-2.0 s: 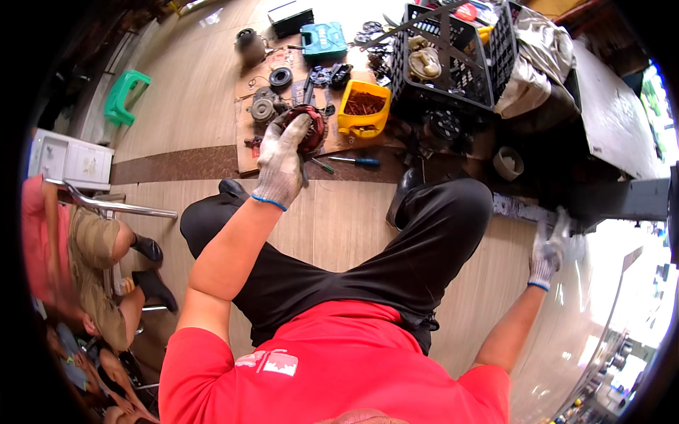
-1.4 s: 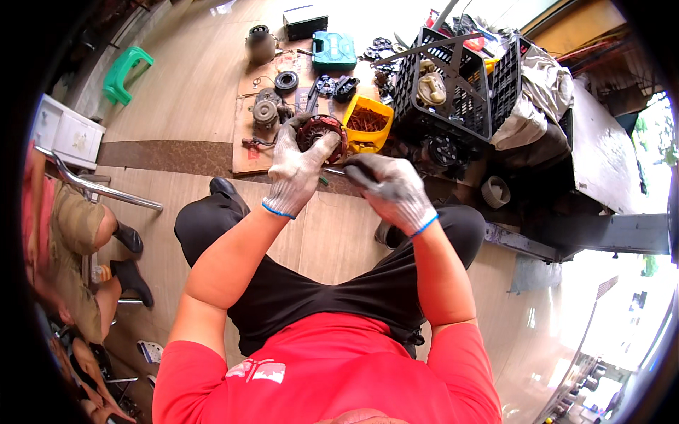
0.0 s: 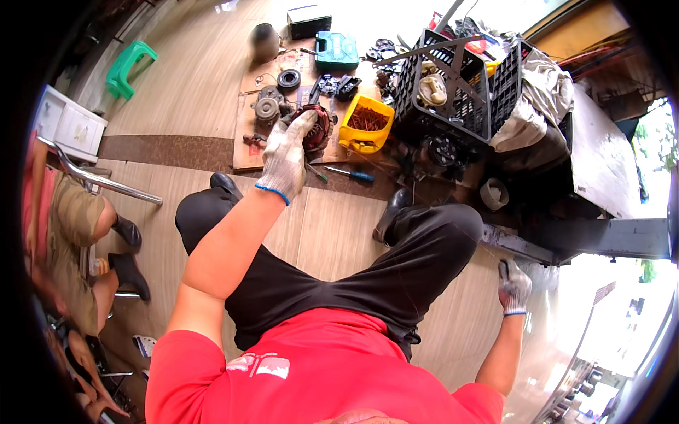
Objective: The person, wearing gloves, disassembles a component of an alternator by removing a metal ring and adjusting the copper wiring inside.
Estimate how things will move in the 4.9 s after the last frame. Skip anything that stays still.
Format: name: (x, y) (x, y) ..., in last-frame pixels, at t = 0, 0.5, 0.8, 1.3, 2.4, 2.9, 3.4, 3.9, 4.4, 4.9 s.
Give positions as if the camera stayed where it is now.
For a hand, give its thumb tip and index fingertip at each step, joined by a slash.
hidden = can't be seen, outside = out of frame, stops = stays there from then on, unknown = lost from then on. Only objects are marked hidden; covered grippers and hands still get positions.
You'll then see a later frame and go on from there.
round alternator part with copper windings: (311, 127) (313, 134) (319, 139) (322, 133) (333, 144) (342, 144) (339, 148) (349, 161) (313, 134) (310, 137)
strand of copper wire: (408, 196) (424, 228) (387, 174) (387, 174) (393, 205) (445, 235) (383, 180) (431, 179) (399, 180) (431, 234)
small metal pliers: (503, 269) (509, 292) (481, 268) (346, 166) hidden (361, 172) (402, 201) (473, 184) (508, 261) (519, 297)
left hand: (305, 115)/(306, 112) (310, 122)/(317, 115) (319, 131)/(317, 119) (324, 124)/(322, 112) (331, 135)/(327, 124) (353, 141)/(340, 125) (344, 140)/(338, 129) (353, 156)/(353, 131) (309, 117)/(314, 115) (305, 122)/(315, 119)
right hand: (502, 263)/(505, 262) (498, 297)/(503, 291) (528, 268)/(543, 255) (348, 169)/(361, 148) (495, 289)/(507, 274) (358, 185)/(381, 170) (399, 199)/(409, 202) (477, 188)/(479, 185) (509, 263)/(512, 259) (523, 300)/(526, 298)

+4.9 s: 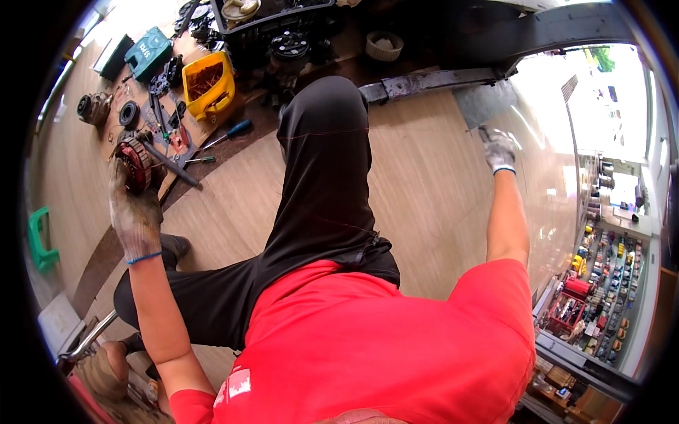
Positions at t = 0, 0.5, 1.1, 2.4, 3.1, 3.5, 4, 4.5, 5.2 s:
round alternator part with copper windings: (134, 165) (144, 166) (138, 158) (136, 158) (123, 159) (123, 165) (119, 168) (148, 160) (139, 166)
strand of copper wire: (318, 132) (212, 107) hidden (180, 152) (233, 81) (275, 91) (322, 105) (302, 94) (222, 108)
small metal pliers: (477, 129) (396, 126) (174, 162) (192, 153) hidden hidden hidden hidden (170, 167)
left hand: (117, 163)/(129, 147) (133, 159)/(133, 150) (128, 154)/(129, 144) (129, 150)/(126, 145) (99, 172)/(107, 153) (107, 167)/(119, 148) (106, 172)/(121, 154) (130, 168)/(135, 153) (139, 158)/(129, 154)
right hand: (483, 130)/(486, 127) (465, 88)/(471, 68) (180, 160)/(186, 147) (197, 157)/(202, 146) (331, 38)/(332, 34) (458, 66)/(464, 60) (539, 108)/(543, 107) (470, 122)/(482, 101) (171, 174)/(176, 158)

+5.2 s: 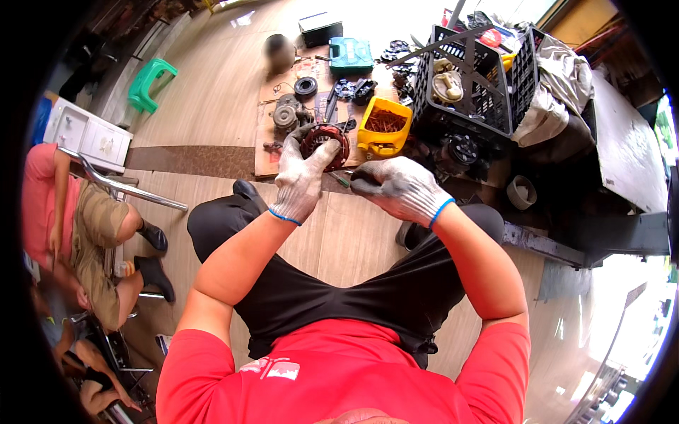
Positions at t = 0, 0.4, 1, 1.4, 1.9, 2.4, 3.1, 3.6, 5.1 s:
round alternator part with copper windings: (325, 147) (319, 151) (304, 137) (328, 159) (331, 149) (318, 139) (340, 166) (339, 159) (348, 170)
strand of copper wire: (403, 164) (370, 145) (409, 136) (421, 160) (422, 177) (421, 195) (432, 220) stops
small metal pliers: (351, 174) (395, 148) (450, 154) (489, 161) (539, 244) (558, 288) (497, 248) (376, 180) hidden
left hand: (334, 144)/(320, 128) (322, 146)/(315, 132) (315, 132)/(305, 119) (340, 163)/(328, 136) (330, 144)/(333, 130) (298, 132)/(317, 127) (335, 154)/(341, 147) (333, 149)/(340, 138) (351, 163)/(346, 148)
right hand: (352, 182)/(357, 172) (393, 146)/(398, 144) (432, 148)/(431, 139) (493, 163)/(493, 157) (519, 209)/(520, 203) (559, 283)/(561, 281) (555, 242)/(569, 223) (388, 192)/(396, 189) (517, 214)/(540, 181)

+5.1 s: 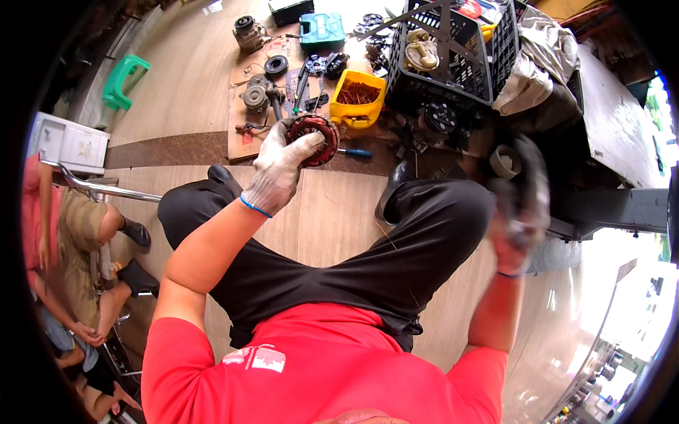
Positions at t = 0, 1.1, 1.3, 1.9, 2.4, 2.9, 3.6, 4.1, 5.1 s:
round alternator part with copper windings: (313, 141) (293, 134) (299, 144) (298, 147) (313, 167) (320, 164) (333, 125) (298, 124) (290, 129)
strand of copper wire: (386, 235) (367, 133) (363, 114) (375, 116) (392, 141) hidden hidden hidden hidden
small metal pliers: hidden (361, 175) (386, 118) (423, 120) hidden hidden hidden hidden (327, 129)
left hand: (314, 133)/(311, 119) (297, 126)/(291, 120) (307, 143)/(297, 126) (299, 151)/(304, 123) (319, 191)/(321, 119) (322, 191)/(326, 118) (296, 133)/(280, 107) (311, 127)/(295, 107) (313, 154)/(287, 105)
right hand: (499, 181)/(523, 144) (370, 181)/(368, 172) (392, 125)/(390, 120) (429, 120)/(433, 115) (447, 120)/(451, 91) (335, 178)/(330, 150) (342, 131)/(344, 126) (302, 145)/(315, 129) (341, 134)/(342, 127)

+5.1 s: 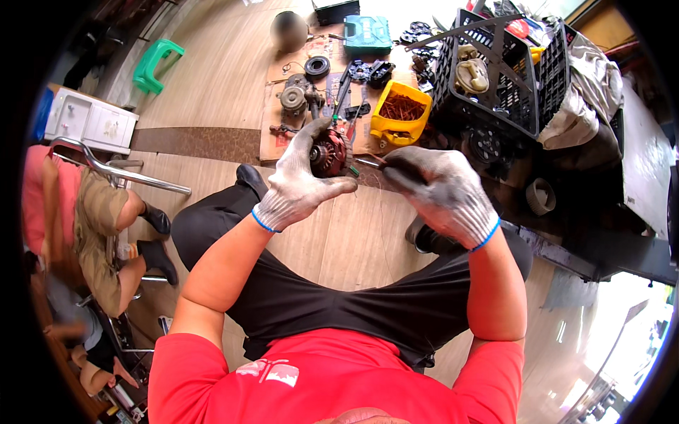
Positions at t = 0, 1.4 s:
round alternator part with copper windings: (330, 153) (304, 142)
small metal pliers: (373, 163) (418, 173)
left hand: (353, 184)/(329, 124) (311, 162)/(319, 124)
right hand: (388, 172)/(389, 161) (430, 184)/(426, 172)

